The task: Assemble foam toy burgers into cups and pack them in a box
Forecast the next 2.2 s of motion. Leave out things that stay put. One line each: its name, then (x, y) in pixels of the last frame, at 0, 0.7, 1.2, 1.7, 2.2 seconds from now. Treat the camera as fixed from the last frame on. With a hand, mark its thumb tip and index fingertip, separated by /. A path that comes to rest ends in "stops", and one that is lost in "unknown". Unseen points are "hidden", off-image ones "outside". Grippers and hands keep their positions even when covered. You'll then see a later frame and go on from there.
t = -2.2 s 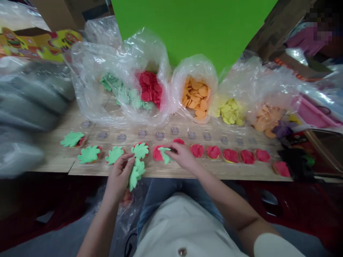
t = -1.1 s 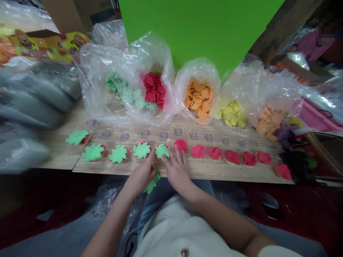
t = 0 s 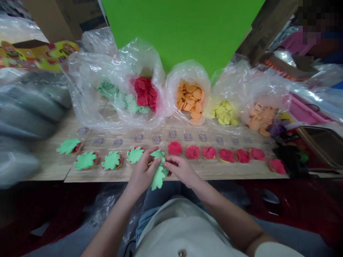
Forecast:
green foam lettuce piece: hidden (177, 135) (175, 147) stops
green foam lettuce piece: hidden hidden hidden (185, 159) (195, 152)
left hand: (157, 158)/(155, 148) (166, 159)/(167, 152) (168, 167)/(177, 154) (181, 152)/(182, 143) (186, 159)/(188, 152)
right hand: (167, 160)/(164, 158) (180, 143)/(177, 141) (185, 160)/(181, 148) (190, 154)/(186, 156) (195, 148)/(195, 146)

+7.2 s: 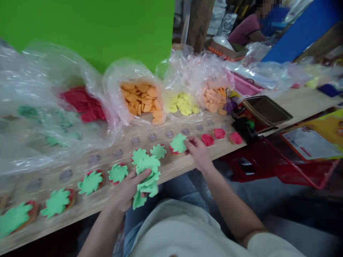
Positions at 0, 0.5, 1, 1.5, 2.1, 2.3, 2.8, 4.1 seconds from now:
bunch of green foam lettuce pieces: (147, 180) (168, 176) (175, 171) (180, 172) (187, 166) (193, 163) (194, 163) (206, 164)
left hand: (152, 170)/(151, 173) (173, 170)/(168, 155) (178, 167)/(174, 150) (186, 165)/(182, 148) (193, 156)/(187, 147) (196, 156)/(189, 143) (196, 156)/(190, 141) (209, 157)/(204, 139)
right hand: (183, 142)/(183, 141) (180, 144)/(178, 140) (190, 151)/(183, 143) (188, 154)/(183, 149) (197, 139)/(195, 138) (198, 140)/(196, 138) (206, 153)/(200, 143) (218, 146)/(213, 137)

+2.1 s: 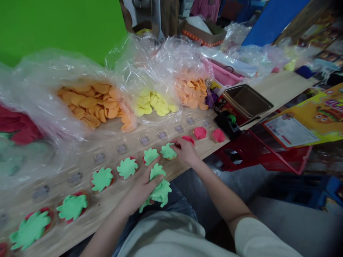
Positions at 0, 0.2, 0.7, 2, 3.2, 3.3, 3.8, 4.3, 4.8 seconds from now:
green foam lettuce piece: hidden hidden hidden hidden (195, 147) (199, 133) (200, 131) stops
green foam lettuce piece: hidden hidden hidden hidden hidden hidden hidden (205, 138) (218, 144)
bunch of green foam lettuce pieces: (158, 187) (167, 180) (169, 179) (185, 175) (190, 156) (191, 154) (197, 159) (197, 143) (203, 154)
left hand: (164, 175)/(160, 160) (170, 171)/(164, 153) (171, 169)/(166, 151) (189, 167)/(183, 144) (202, 150)/(191, 135) (202, 145)/(193, 136) (205, 153)/(196, 131) (209, 134)/(206, 127) (222, 144)/(218, 145)
right hand: (173, 147)/(171, 145) (175, 147)/(173, 145) (185, 161)/(177, 150) (199, 150)/(193, 140) (201, 141)/(201, 140) (204, 133)/(204, 132) (211, 133)/(209, 128) (214, 137)/(211, 131) (224, 139)/(221, 137)

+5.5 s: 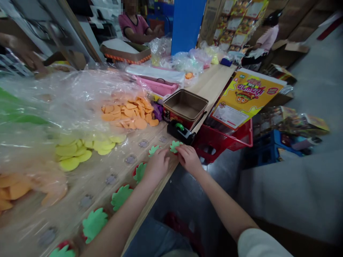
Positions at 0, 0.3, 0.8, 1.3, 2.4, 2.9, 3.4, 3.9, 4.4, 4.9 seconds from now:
left hand: (169, 159)/(170, 151) (170, 162)/(178, 152) (174, 159)/(180, 150) (171, 155)/(176, 144) unknown
right hand: (180, 155)/(176, 150) (189, 157)/(182, 149) (186, 152)/(181, 145) (187, 153)/(182, 145) outside (127, 124)/(126, 121) (125, 125)/(129, 120) (126, 126)/(134, 115) (127, 128)/(133, 128) (139, 122)/(141, 121)

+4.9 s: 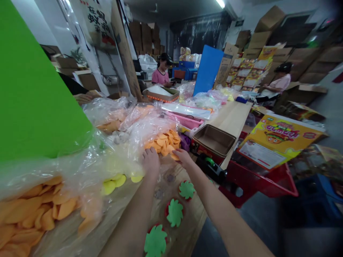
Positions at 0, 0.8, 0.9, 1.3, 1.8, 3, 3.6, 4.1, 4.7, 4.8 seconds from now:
bunch of orange foam bun slices: (165, 151) (183, 182) (178, 195) (165, 214) (169, 232) (183, 231) (186, 242) (195, 224) outside outside
orange foam bun slice: hidden hidden hidden hidden (188, 151) (209, 184) stops
orange foam bun slice: hidden hidden hidden hidden hidden (193, 213) (188, 189) stops
left hand: (156, 154)/(154, 151) (176, 176)/(179, 173) (172, 187)/(181, 183) (149, 201)/(162, 192) (167, 216)/(174, 210) (197, 223)/(187, 212) (195, 225)/(191, 214) (202, 212)/(194, 199) outside/(183, 251) outside/(173, 243)
right hand: (173, 151)/(174, 150) (189, 181)/(189, 171) (180, 196)/(181, 185) (182, 152)/(182, 148) (189, 156)/(189, 153) (198, 216)/(192, 210) (190, 186)/(187, 179) (198, 205)/(190, 191) (184, 214)/(181, 203) (178, 217)/(173, 209)

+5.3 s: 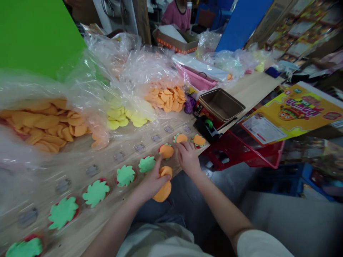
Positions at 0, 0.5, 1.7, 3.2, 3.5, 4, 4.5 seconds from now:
bunch of orange foam bun slices: (163, 185) (139, 202) (133, 214) (116, 231) (98, 223) outside outside
orange foam bun slice: hidden (145, 182) (149, 164) stops
orange foam bun slice: hidden hidden hidden hidden hidden (75, 225) (63, 238)
left hand: (170, 175)/(165, 156) (146, 187)/(145, 176) (139, 202)/(137, 174) (121, 208)/(119, 185) (91, 203)/(98, 190) (67, 243)/(75, 221) (47, 245)/(67, 225)
right hand: (178, 150)/(173, 144) (147, 176)/(147, 177) (162, 179)/(154, 166) (132, 172)/(126, 166) (133, 184)/(125, 176) (81, 217)/(80, 209) (74, 237)/(67, 222)

